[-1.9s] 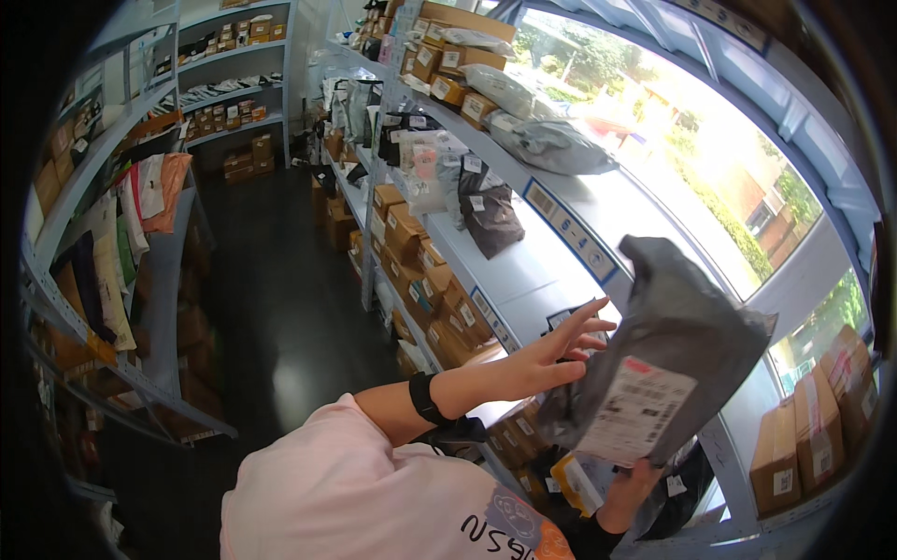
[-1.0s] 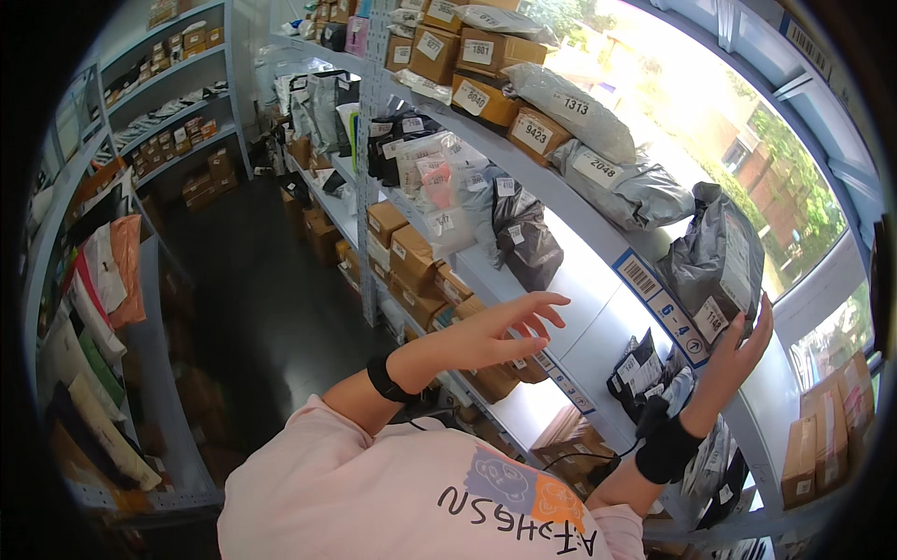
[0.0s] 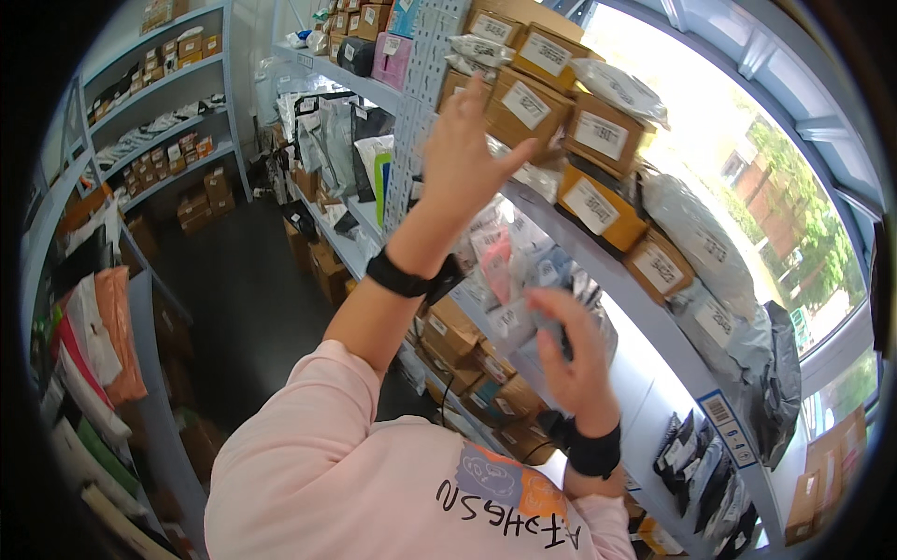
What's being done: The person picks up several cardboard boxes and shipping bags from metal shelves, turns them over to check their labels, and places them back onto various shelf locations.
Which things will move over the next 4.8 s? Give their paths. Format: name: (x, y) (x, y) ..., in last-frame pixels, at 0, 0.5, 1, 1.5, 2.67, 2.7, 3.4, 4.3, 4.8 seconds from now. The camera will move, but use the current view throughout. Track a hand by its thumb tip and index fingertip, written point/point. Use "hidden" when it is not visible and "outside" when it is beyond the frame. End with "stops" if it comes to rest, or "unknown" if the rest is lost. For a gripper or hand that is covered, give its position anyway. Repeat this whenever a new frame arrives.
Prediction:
brown cardboard box labeled 6277: (530, 109) (532, 102) (541, 105) (470, 103) (603, 225) (623, 250) outside (798, 489) (806, 471)
yellow cardboard box labeled 3656: (549, 56) (549, 56) (539, 48) (547, 61) (520, 97) stops
left hand: (519, 134)/(477, 73) (544, 134)/(500, 66) (558, 151)/(519, 71) (476, 146)/(437, 54) (495, 319)/(454, 207) (506, 339)/(469, 226) outside (778, 515)/(806, 485) (788, 508)/(809, 488)
right hand: (543, 334)/(536, 299) (551, 67)/(540, 22) (555, 59)/(549, 25) (568, 62)/(561, 29) (484, 309)/(575, 255) (495, 326)/(584, 278) outside (783, 523)/(804, 518) (780, 513)/(800, 501)

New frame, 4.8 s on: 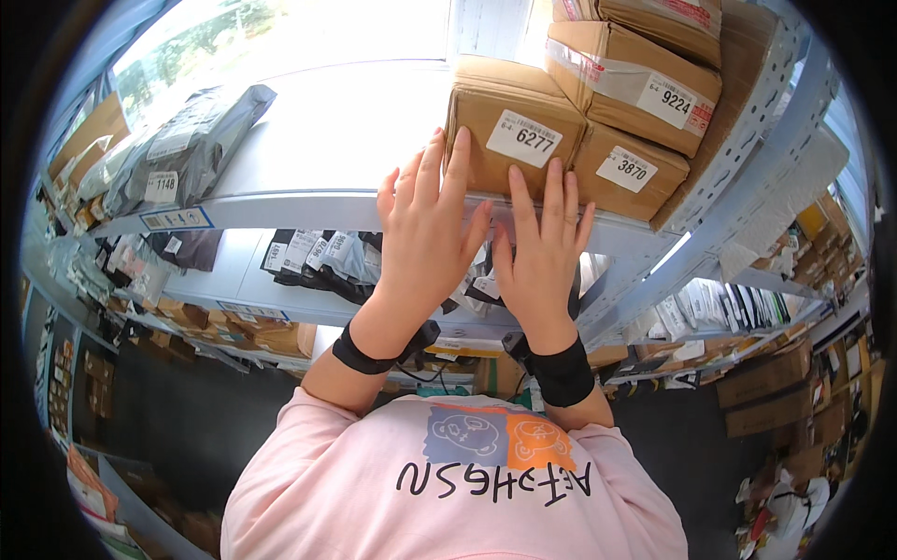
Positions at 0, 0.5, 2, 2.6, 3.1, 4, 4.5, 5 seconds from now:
left hand: (485, 206)/(460, 136) (394, 315)/(393, 307) (79, 428)/(79, 401) (64, 321)/(62, 308) (70, 254)/(66, 244) (72, 247)/(71, 235) (70, 249)/(64, 236) (85, 243)/(77, 231)
right hand: (501, 226)/(515, 171) (504, 298)/(490, 279) (102, 451)/(87, 445) (81, 329)/(70, 315) (70, 262)/(65, 256) (75, 237)/(69, 220) (81, 249)/(71, 233) (94, 229)/(86, 221)

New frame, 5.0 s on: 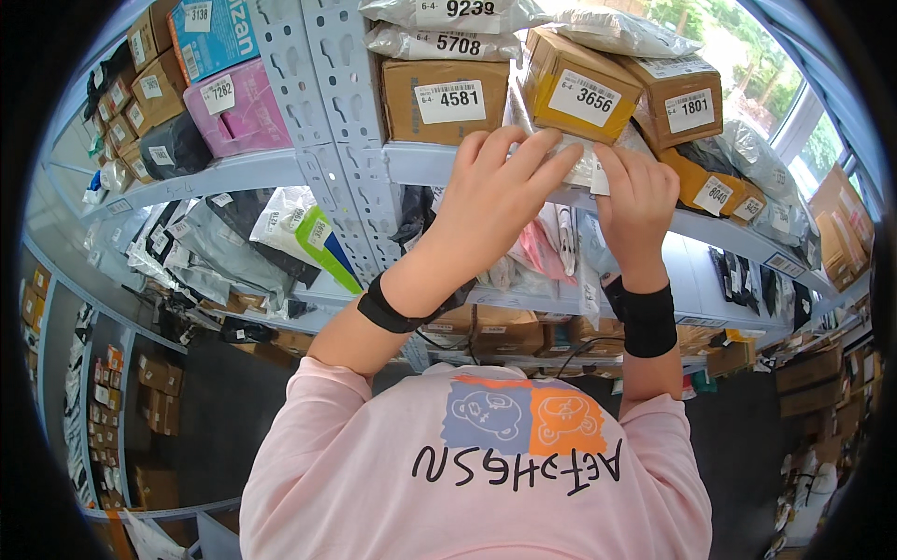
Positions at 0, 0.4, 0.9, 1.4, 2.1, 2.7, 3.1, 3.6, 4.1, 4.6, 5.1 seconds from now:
white bubble mailer labeled 5552: (577, 161) (591, 164) (622, 269) (620, 306) (661, 333) (787, 423) (811, 424) (843, 324) (832, 273) (825, 267) (822, 272)
left hand: (536, 192)/(572, 156) (542, 182)/(567, 122) (545, 189)/(555, 146) (542, 209)/(558, 175) (624, 293)/(637, 276) (781, 397)/(799, 390) (809, 407)/(825, 403) (835, 352)/(846, 346) (823, 276)/(833, 272) (821, 269)/(830, 258) (842, 278)/(849, 262)
right hand: (609, 181)/(600, 148) (635, 177)/(634, 145) (666, 307)/(694, 270) (655, 366)/(688, 335) (717, 421)/(730, 414) (791, 456)/(817, 457) (801, 469)/(816, 469) (846, 355)/(852, 352) (832, 283)/(836, 277) (821, 280)/(834, 263) (843, 283)/(851, 273)

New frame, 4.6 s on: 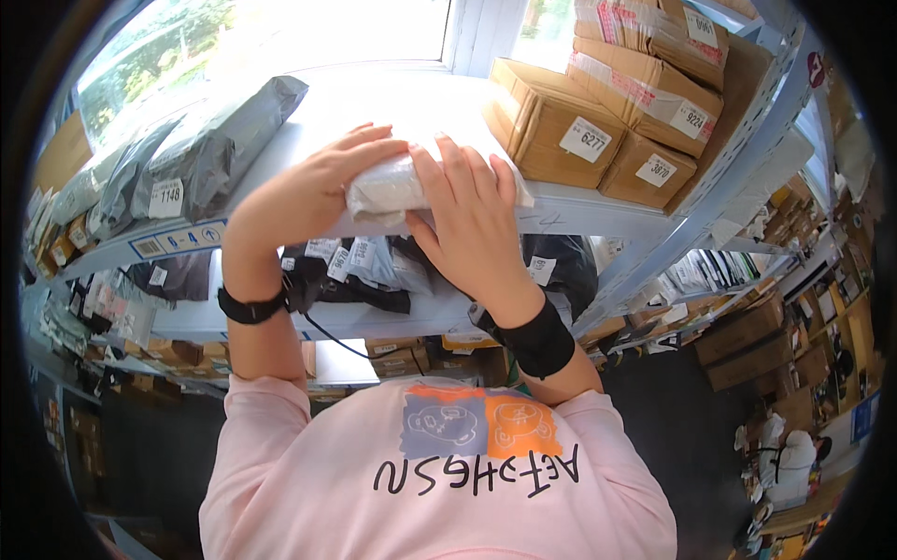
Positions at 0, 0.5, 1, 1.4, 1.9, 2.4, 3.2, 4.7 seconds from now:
brown cardboard box labeled 6277: (556, 126) (556, 126) (549, 126) (527, 74) (448, 119) (526, 121) (564, 114) (587, 134)
white bubble mailer labeled 5552: (413, 175) (402, 193) (402, 193) (402, 193) (432, 200) (503, 213) (555, 187) (602, 233)
left hand: (361, 192)/(399, 148) (553, 174)/(550, 115) (575, 167)/(555, 111) (558, 164)/(585, 92) (376, 145)/(319, 106) (506, 187)/(428, 141) (548, 169)/(485, 119) (595, 262)/(602, 190)
right hand: (414, 214)/(419, 149) (591, 190)/(621, 154) (579, 194)/(623, 148) (546, 180)/(613, 104) (497, 190)/(523, 133) (559, 236)/(579, 196) (596, 206)/(607, 180) (616, 278)/(626, 240)

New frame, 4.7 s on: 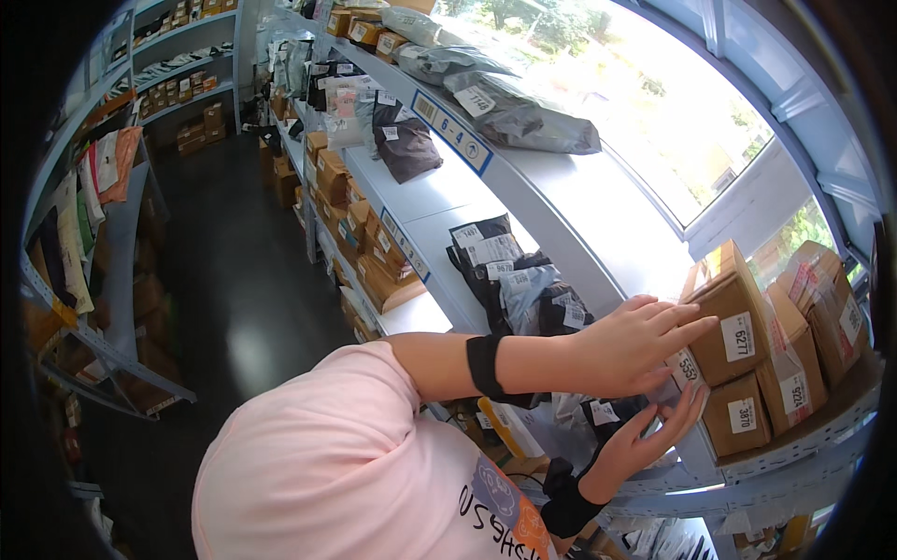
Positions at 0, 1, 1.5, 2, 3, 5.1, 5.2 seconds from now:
white bubble mailer labeled 5552: (684, 367) (678, 320) stops
whitish shipping bag labeled 1313: (413, 25) (413, 25) (413, 25) (413, 25) (422, 20) (609, 190) (617, 192)
left hand: (668, 366)/(711, 309) (225, 247)/(241, 232) (216, 219)/(228, 206) (293, 134)/(306, 127) (382, 10)/(378, 12) (567, 159)/(595, 144) (577, 162)/(606, 152)
right hand: (665, 405)/(694, 384) (293, 269)/(291, 261) (276, 208)/(274, 202) (319, 146)/(317, 140) (438, 42)/(447, 14) (584, 191)/(614, 153) (591, 192)/(625, 160)

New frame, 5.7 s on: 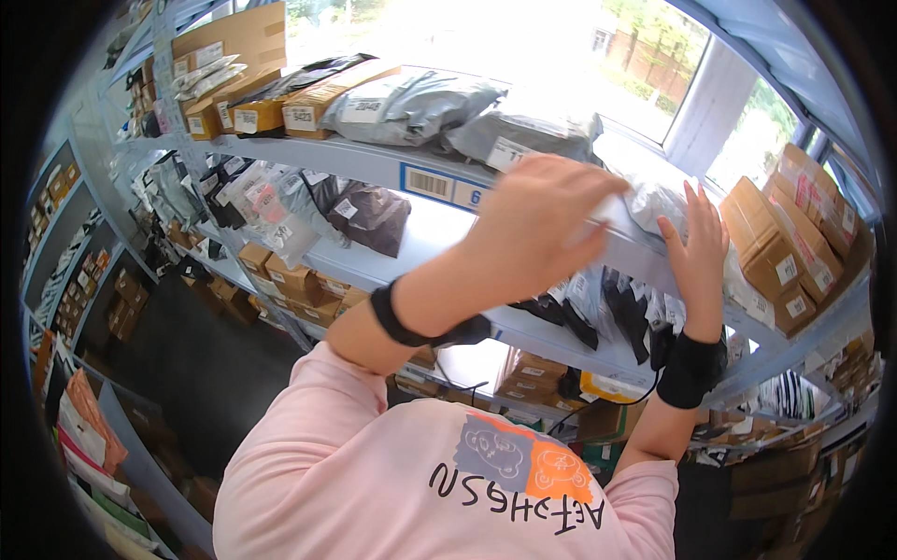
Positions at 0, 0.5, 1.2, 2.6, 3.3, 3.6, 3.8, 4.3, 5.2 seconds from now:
whitish shipping bag labeled 1313: (648, 189) (675, 214) stops
blue-gray shipping bag labeled 2048: (413, 106) (413, 106) (402, 74) (760, 159) (764, 173) (763, 164) (781, 119) (762, 171) (765, 179)
left hand: (609, 227)/(634, 198) (308, 116)/(299, 129) (324, 122)/(330, 114) (758, 134)/(755, 142) (777, 185)/(750, 169) (768, 162)/(755, 141) (781, 121)/(763, 76) (759, 159)/(750, 155) (774, 149)/(748, 133)
right hand: (650, 219)/(678, 181) (417, 157)/(405, 97) (414, 111)/(407, 91) (785, 214)/(803, 185) (788, 220)/(803, 196) (775, 216)/(792, 188) (793, 190)/(815, 162) (770, 210)/(790, 180) (799, 166)/(787, 161)

